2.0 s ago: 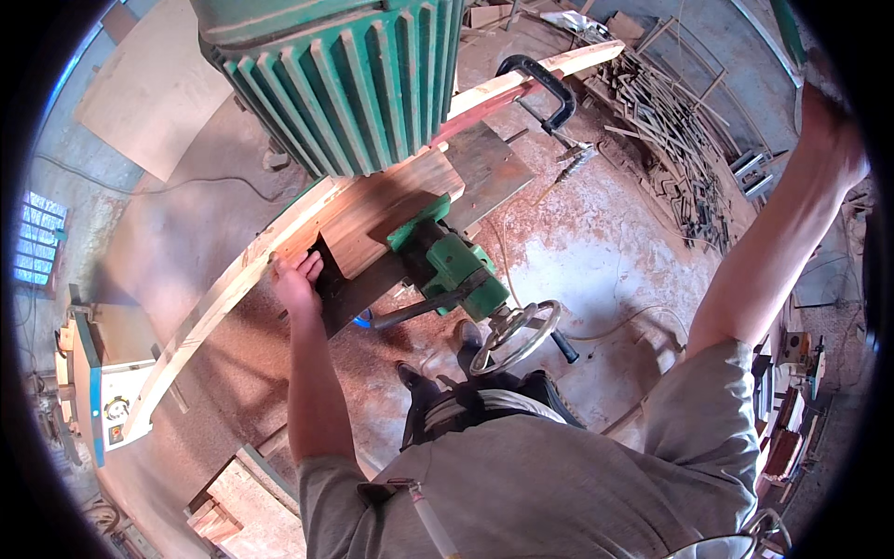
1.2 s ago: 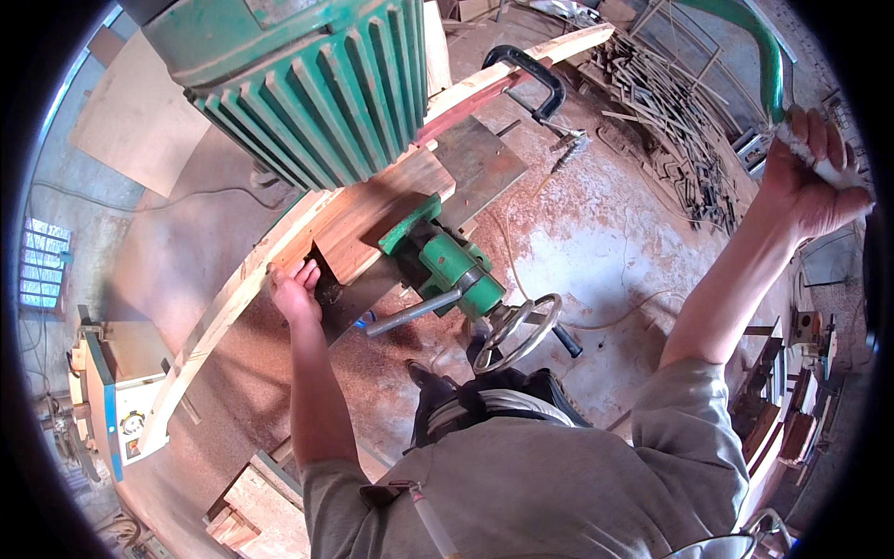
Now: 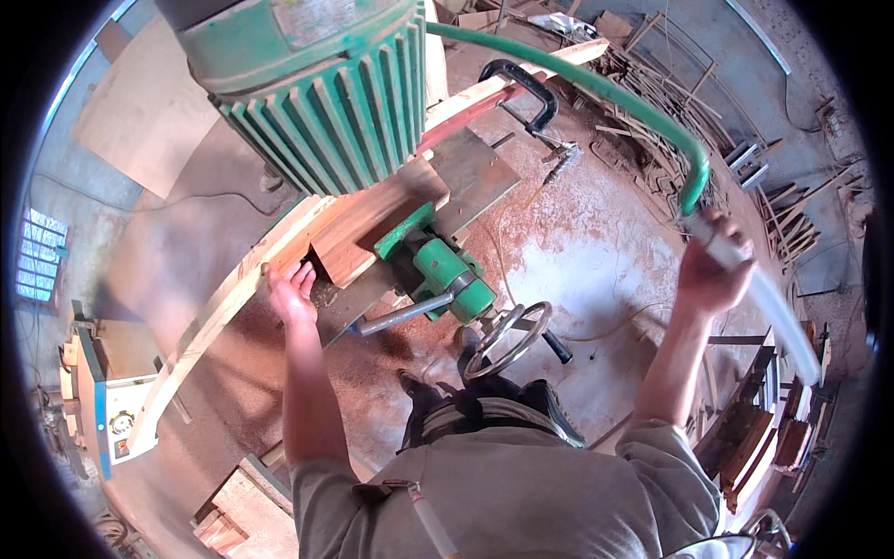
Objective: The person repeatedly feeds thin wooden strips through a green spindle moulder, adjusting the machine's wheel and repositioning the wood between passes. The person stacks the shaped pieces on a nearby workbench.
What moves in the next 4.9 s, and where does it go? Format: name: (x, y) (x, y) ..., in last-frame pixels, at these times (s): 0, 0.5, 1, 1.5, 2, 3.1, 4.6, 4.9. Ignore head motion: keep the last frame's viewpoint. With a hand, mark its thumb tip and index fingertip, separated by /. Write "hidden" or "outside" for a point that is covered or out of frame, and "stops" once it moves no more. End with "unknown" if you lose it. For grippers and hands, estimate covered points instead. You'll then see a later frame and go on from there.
short wooden strip: (316, 226) (322, 224) (320, 228) (308, 247) (233, 373) (246, 542) (215, 524) (215, 524)
left hand: (271, 264)/(281, 262) (277, 264)/(283, 265) (281, 262)/(288, 263) (256, 288)/(268, 285) (181, 420)/(182, 410) (250, 532)/(252, 531) outside outside
right hand: (756, 266)/(740, 241) outside (380, 312)/(396, 314) (558, 198)/(551, 202) (329, 350)/(312, 314) (291, 478)/(276, 465) (296, 430)/(296, 421) (306, 434)/(305, 428)

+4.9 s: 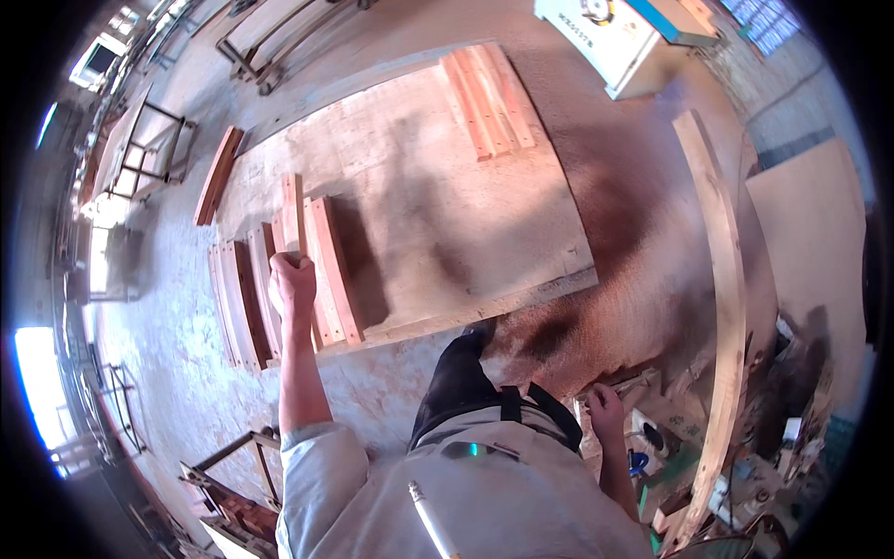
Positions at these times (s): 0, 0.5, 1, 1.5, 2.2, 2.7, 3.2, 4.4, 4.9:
dark metal clamp lever: outside outside outside outside outside outside outside (627, 541) (627, 541)
short wooden strip: (295, 249) (661, 403) (680, 550) (690, 516) (693, 483) (689, 514) (690, 520) (690, 522) (692, 515)
left hand: (303, 259)/(293, 261) (606, 316)/(603, 322) (701, 404)/(699, 417) (712, 417)/(707, 422) (716, 397)/(711, 396) (702, 448)/(698, 440) (697, 460)/(693, 451) (696, 464)/(693, 457) (696, 457)/(693, 450)
right hand: (590, 393)/(592, 388) (604, 443)/(627, 425) (647, 536)/(650, 525) outside outside outside outside unknown

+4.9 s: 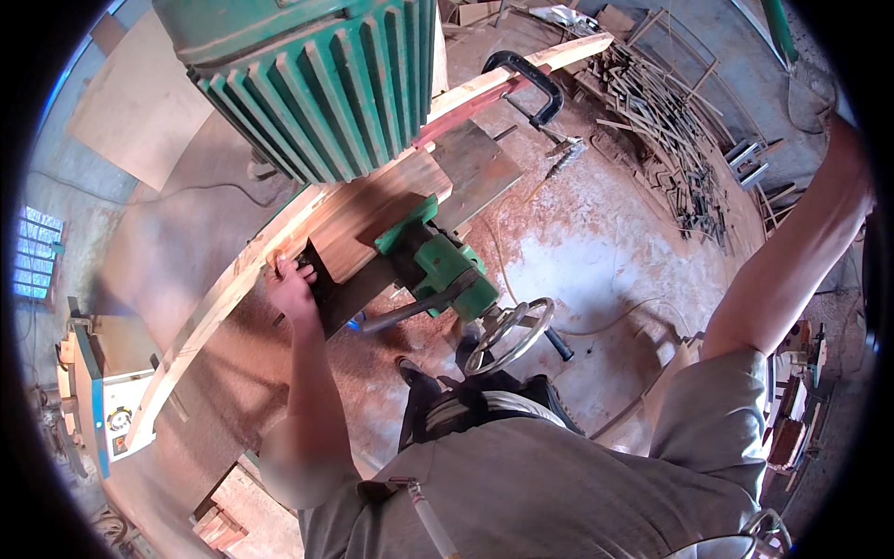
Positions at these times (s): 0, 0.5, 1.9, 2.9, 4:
dark metal clamp lever: (405, 313) (405, 313) (405, 313) (496, 251) (502, 243)
short wooden strip: (328, 207) (324, 207) (334, 198) (286, 251) (272, 273)
left hand: (280, 256)/(284, 257) (279, 255)/(284, 258) (281, 252)/(288, 257) (216, 317)/(222, 312) (225, 347)/(233, 333)

